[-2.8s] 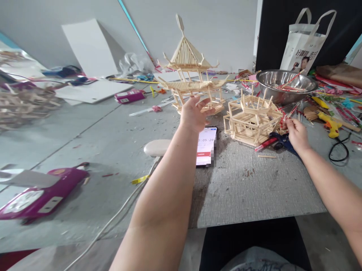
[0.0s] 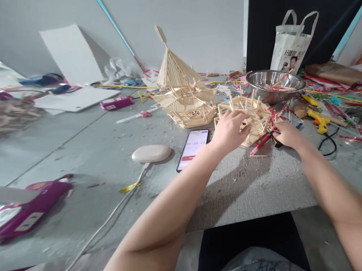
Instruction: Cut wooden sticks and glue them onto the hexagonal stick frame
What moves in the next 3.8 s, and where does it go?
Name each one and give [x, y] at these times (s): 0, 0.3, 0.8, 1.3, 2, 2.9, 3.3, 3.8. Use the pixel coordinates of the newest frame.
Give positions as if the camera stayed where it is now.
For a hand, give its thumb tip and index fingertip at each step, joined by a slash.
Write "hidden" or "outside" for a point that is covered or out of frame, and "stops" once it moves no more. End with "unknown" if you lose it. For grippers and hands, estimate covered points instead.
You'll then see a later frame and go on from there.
short wooden stick: [260, 156] [260, 156] [260, 156] [257, 157] [264, 105] [259, 109] stops
left hand: [249, 125]/[251, 121] [248, 128]/[252, 124] [240, 125]/[243, 119] [242, 124]/[242, 119] [243, 129]/[245, 124] [245, 128]/[246, 125] stops
right hand: [274, 132]/[272, 132] [288, 116]/[289, 117] [274, 130]/[273, 131] [262, 156]/[263, 158] [271, 107]/[268, 108] [265, 110]/[263, 111] stops

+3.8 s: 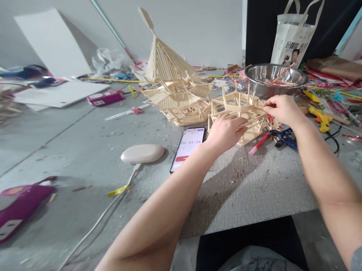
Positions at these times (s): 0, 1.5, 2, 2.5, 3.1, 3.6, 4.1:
wooden stick pagoda with pointed roof: [175, 84] [175, 84] [175, 84] [175, 84] [176, 84] [175, 82] [171, 73]
short wooden stick: [260, 107] [262, 107] [263, 109] [263, 109] [271, 98] [272, 95] [267, 98]
left hand: [245, 127]/[246, 125] [258, 115]/[256, 110] [258, 116]/[257, 108] [259, 117]/[257, 108] [202, 112]/[201, 110] [205, 109]/[207, 103] [196, 93]/[196, 88]
right hand: [265, 108]/[262, 110] [263, 108]/[266, 113] [269, 110]/[275, 116] [266, 110]/[273, 117] [276, 101]/[277, 107] [278, 99]/[279, 106] [274, 103]/[274, 105]

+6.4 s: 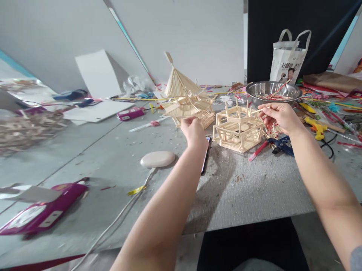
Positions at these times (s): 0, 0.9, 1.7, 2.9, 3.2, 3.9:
short wooden stick: [260, 111] [249, 147] [260, 148] [257, 143] [255, 141] [252, 141]
yellow hot glue gun: hidden [317, 127] hidden [312, 127] [286, 134] [285, 137]
left hand: [201, 122]/[197, 118] [252, 141]/[253, 145] [263, 151]/[263, 157] [261, 149]/[258, 156] [257, 146]/[256, 152] [255, 145]/[256, 150]
right hand: [261, 108]/[258, 109] [321, 119]/[324, 123] unknown

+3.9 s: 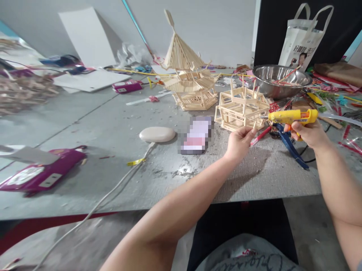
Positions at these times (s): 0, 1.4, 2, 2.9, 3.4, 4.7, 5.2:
yellow hot glue gun: [294, 117] [291, 119] [291, 119] [291, 119] [293, 118] [291, 120] [289, 89]
right hand: [291, 124]/[288, 130] [290, 124]/[288, 129] [290, 124]/[289, 129] [289, 125]/[288, 128] [291, 124]/[290, 129] [289, 125]/[288, 128] [286, 95]/[290, 102]

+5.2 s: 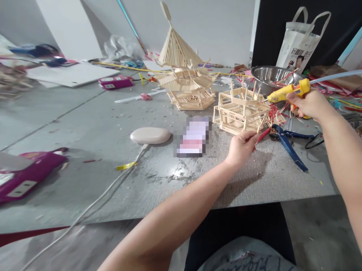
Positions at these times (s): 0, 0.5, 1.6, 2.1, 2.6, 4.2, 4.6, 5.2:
yellow hot glue gun: [290, 92] [285, 89] [287, 89] [289, 89] [290, 89] hidden [309, 120] [309, 120]
right hand: [287, 98]/[291, 105] [285, 94]/[290, 102] [280, 95]/[292, 107] stops

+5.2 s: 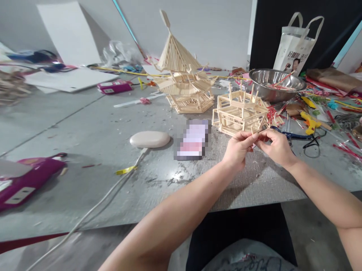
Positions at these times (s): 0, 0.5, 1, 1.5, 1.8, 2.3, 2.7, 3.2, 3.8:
short wooden stick: [254, 134] [255, 136] [269, 113] [267, 106] [267, 106] [265, 106] [265, 105] [265, 105] [262, 104]
left hand: [260, 135]/[253, 138] [259, 135]/[248, 139] [255, 135]/[249, 133] [250, 138]/[250, 131] stops
right hand: [256, 141]/[256, 142] [256, 141]/[255, 142] [273, 117]/[273, 119] [269, 109]/[271, 109] [267, 109]/[271, 107] [267, 109]/[270, 108] [264, 109]/[270, 107] [269, 109]/[268, 108] [265, 105]/[263, 105]

